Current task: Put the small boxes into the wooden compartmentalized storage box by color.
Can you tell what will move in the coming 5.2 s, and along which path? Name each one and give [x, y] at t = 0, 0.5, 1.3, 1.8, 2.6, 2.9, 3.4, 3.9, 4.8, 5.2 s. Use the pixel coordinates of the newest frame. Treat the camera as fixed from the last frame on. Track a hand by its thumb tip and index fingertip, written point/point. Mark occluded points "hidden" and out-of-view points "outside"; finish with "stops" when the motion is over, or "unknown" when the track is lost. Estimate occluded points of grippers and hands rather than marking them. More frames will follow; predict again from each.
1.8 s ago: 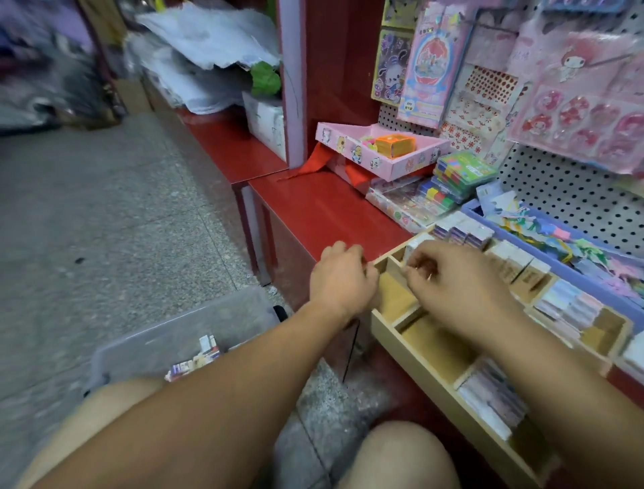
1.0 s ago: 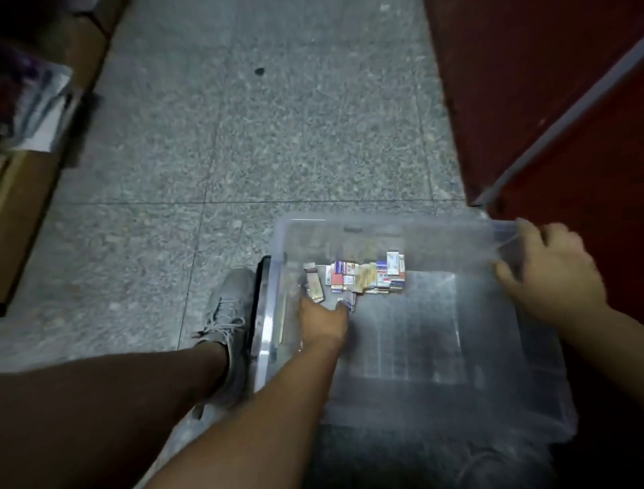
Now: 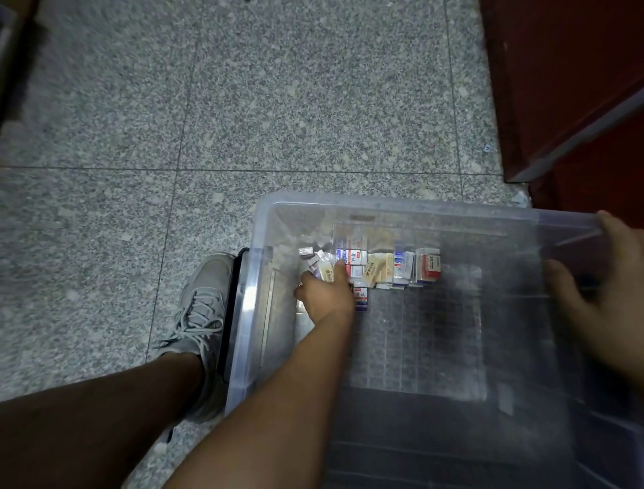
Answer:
bunch of small white and blue boxes: [322, 265] [321, 264] [321, 253] [318, 256] outside hidden hidden hidden hidden hidden
left hand: [339, 258]/[318, 273] [341, 263]/[333, 267] [351, 252]/[339, 251] [345, 253]/[341, 255] unknown

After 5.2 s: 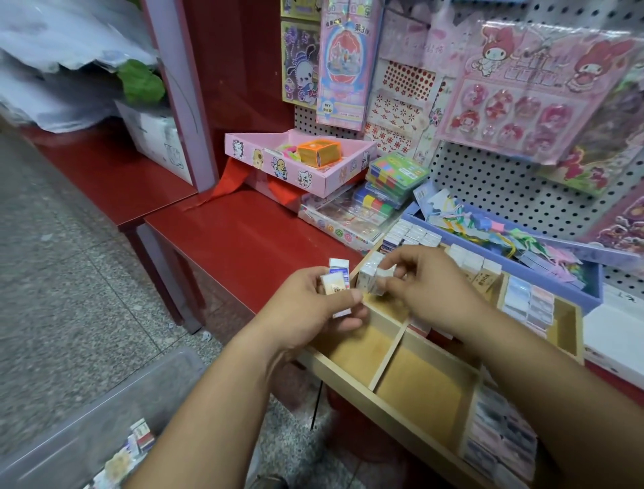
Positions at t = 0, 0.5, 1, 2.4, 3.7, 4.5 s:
bunch of small white and blue boxes: [336, 281] [337, 277] [366, 288] [377, 288] [365, 278] hidden
left hand: [363, 296]/[361, 287] [366, 286]/[356, 281] [398, 309]/[380, 297] [393, 302]/[383, 292] [359, 282]/[361, 278] [346, 293]/[337, 299]
right hand: [378, 276]/[380, 272] [359, 279]/[371, 269] [377, 288]/[379, 283] [380, 277]/[386, 276] [370, 247]/[374, 257] [387, 242]/[395, 243]

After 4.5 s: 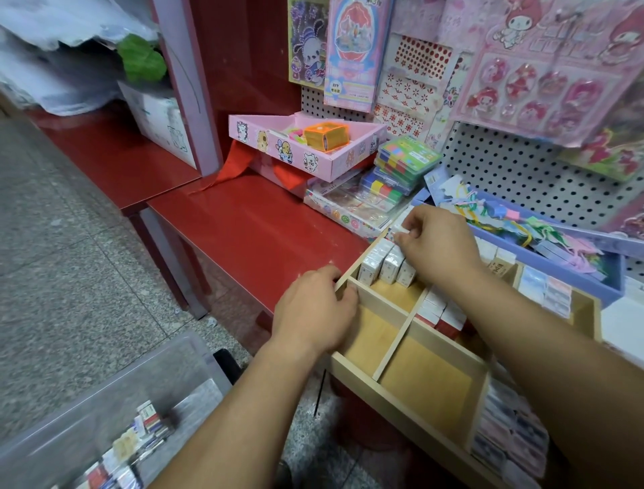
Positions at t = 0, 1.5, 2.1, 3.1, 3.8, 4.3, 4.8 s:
clear plastic bin: [121, 423] outside [125, 478] [131, 475] [135, 477] [135, 479] [141, 478]
bunch of small tan and white boxes: hidden [131, 442] [131, 442] [135, 437] [135, 436] [140, 433] [145, 429]
left hand: [352, 281]/[343, 286] outside [135, 444]/[128, 455] [148, 418]/[126, 442] [148, 422]/[129, 437] [154, 421]/[137, 431] [163, 410]/[138, 430]
right hand: [396, 229]/[404, 230] [185, 400]/[192, 381] [187, 366]/[203, 348] [188, 365]/[201, 345] stops

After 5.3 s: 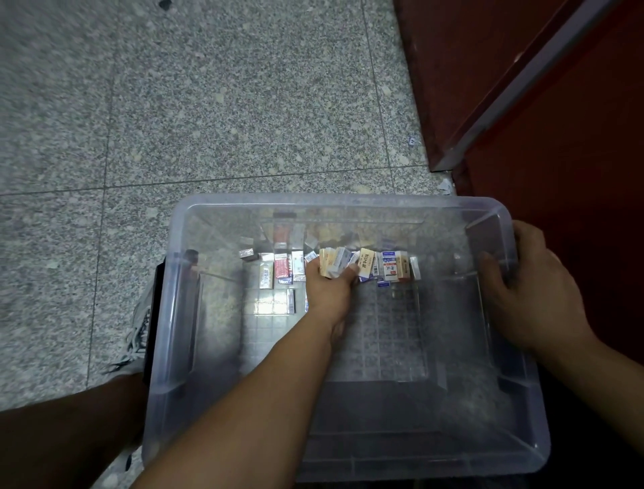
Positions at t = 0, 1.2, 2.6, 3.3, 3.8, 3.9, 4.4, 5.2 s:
clear plastic bin: [347, 333] [344, 326] [310, 217] stops

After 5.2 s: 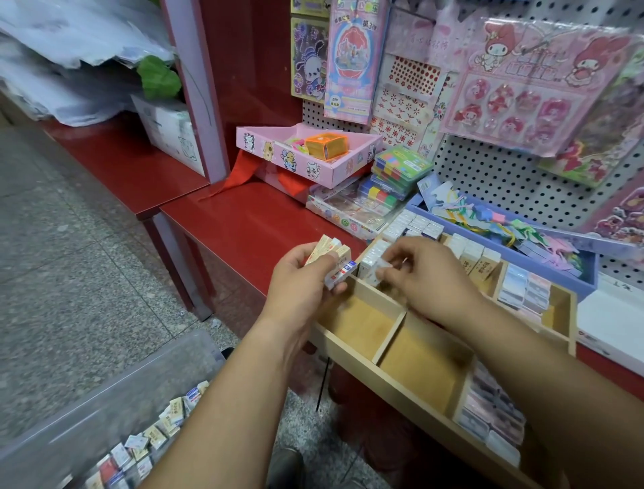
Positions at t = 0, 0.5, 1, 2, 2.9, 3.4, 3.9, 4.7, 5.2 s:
bunch of small tan and white boxes: [332, 259] [334, 261] [376, 270] [398, 276] [394, 277] [402, 282] [398, 285] [394, 279] [395, 277]
small tan box: hidden hidden hidden hidden [385, 267] [394, 271] [473, 257] [462, 261] [466, 264]
left hand: [338, 255]/[339, 250] [340, 253]/[340, 252] [377, 264]/[378, 257] [403, 271]/[400, 266] [400, 283]/[397, 267] [403, 284]/[408, 274] [399, 288]/[396, 270] [397, 286]/[392, 271] [397, 285]/[391, 273]
right hand: [377, 268]/[385, 263] [370, 258]/[367, 265] [408, 262]/[404, 257] [438, 249]/[440, 260] [448, 259]/[455, 258] [427, 255]/[428, 260] [485, 254]/[488, 248] [469, 258]/[470, 250] [474, 262]/[474, 257]

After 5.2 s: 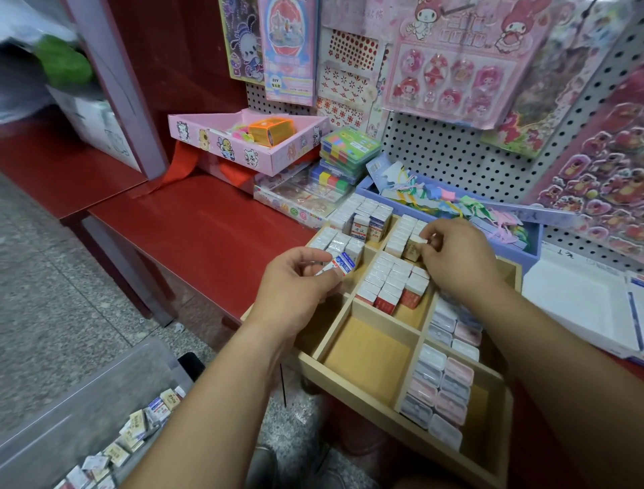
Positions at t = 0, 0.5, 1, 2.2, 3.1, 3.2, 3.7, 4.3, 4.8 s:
clear plastic bin: [96, 429] [96, 429] [96, 429] [96, 429] outside outside outside outside outside
bunch of small tan and white boxes: [338, 265] [344, 265] [374, 214] hidden hidden hidden hidden hidden hidden
bunch of small tan boxes: hidden hidden hidden hidden [124, 429] [124, 429] [143, 416] [145, 415] [131, 427]
left hand: [340, 274]/[334, 261] [344, 271]/[340, 266] [288, 268]/[285, 260] [129, 375]/[128, 384] [134, 421]/[128, 437] [139, 416]/[129, 435] [154, 401]/[144, 419] [162, 401]/[142, 416] [150, 410]/[135, 422]
right hand: [422, 243]/[423, 237] [366, 248]/[368, 260] [378, 213]/[380, 208] [218, 303]/[236, 308] [158, 371]/[178, 362] [157, 371]/[177, 364] [164, 370]/[178, 371] [167, 371]/[182, 369] [171, 370]/[185, 367]

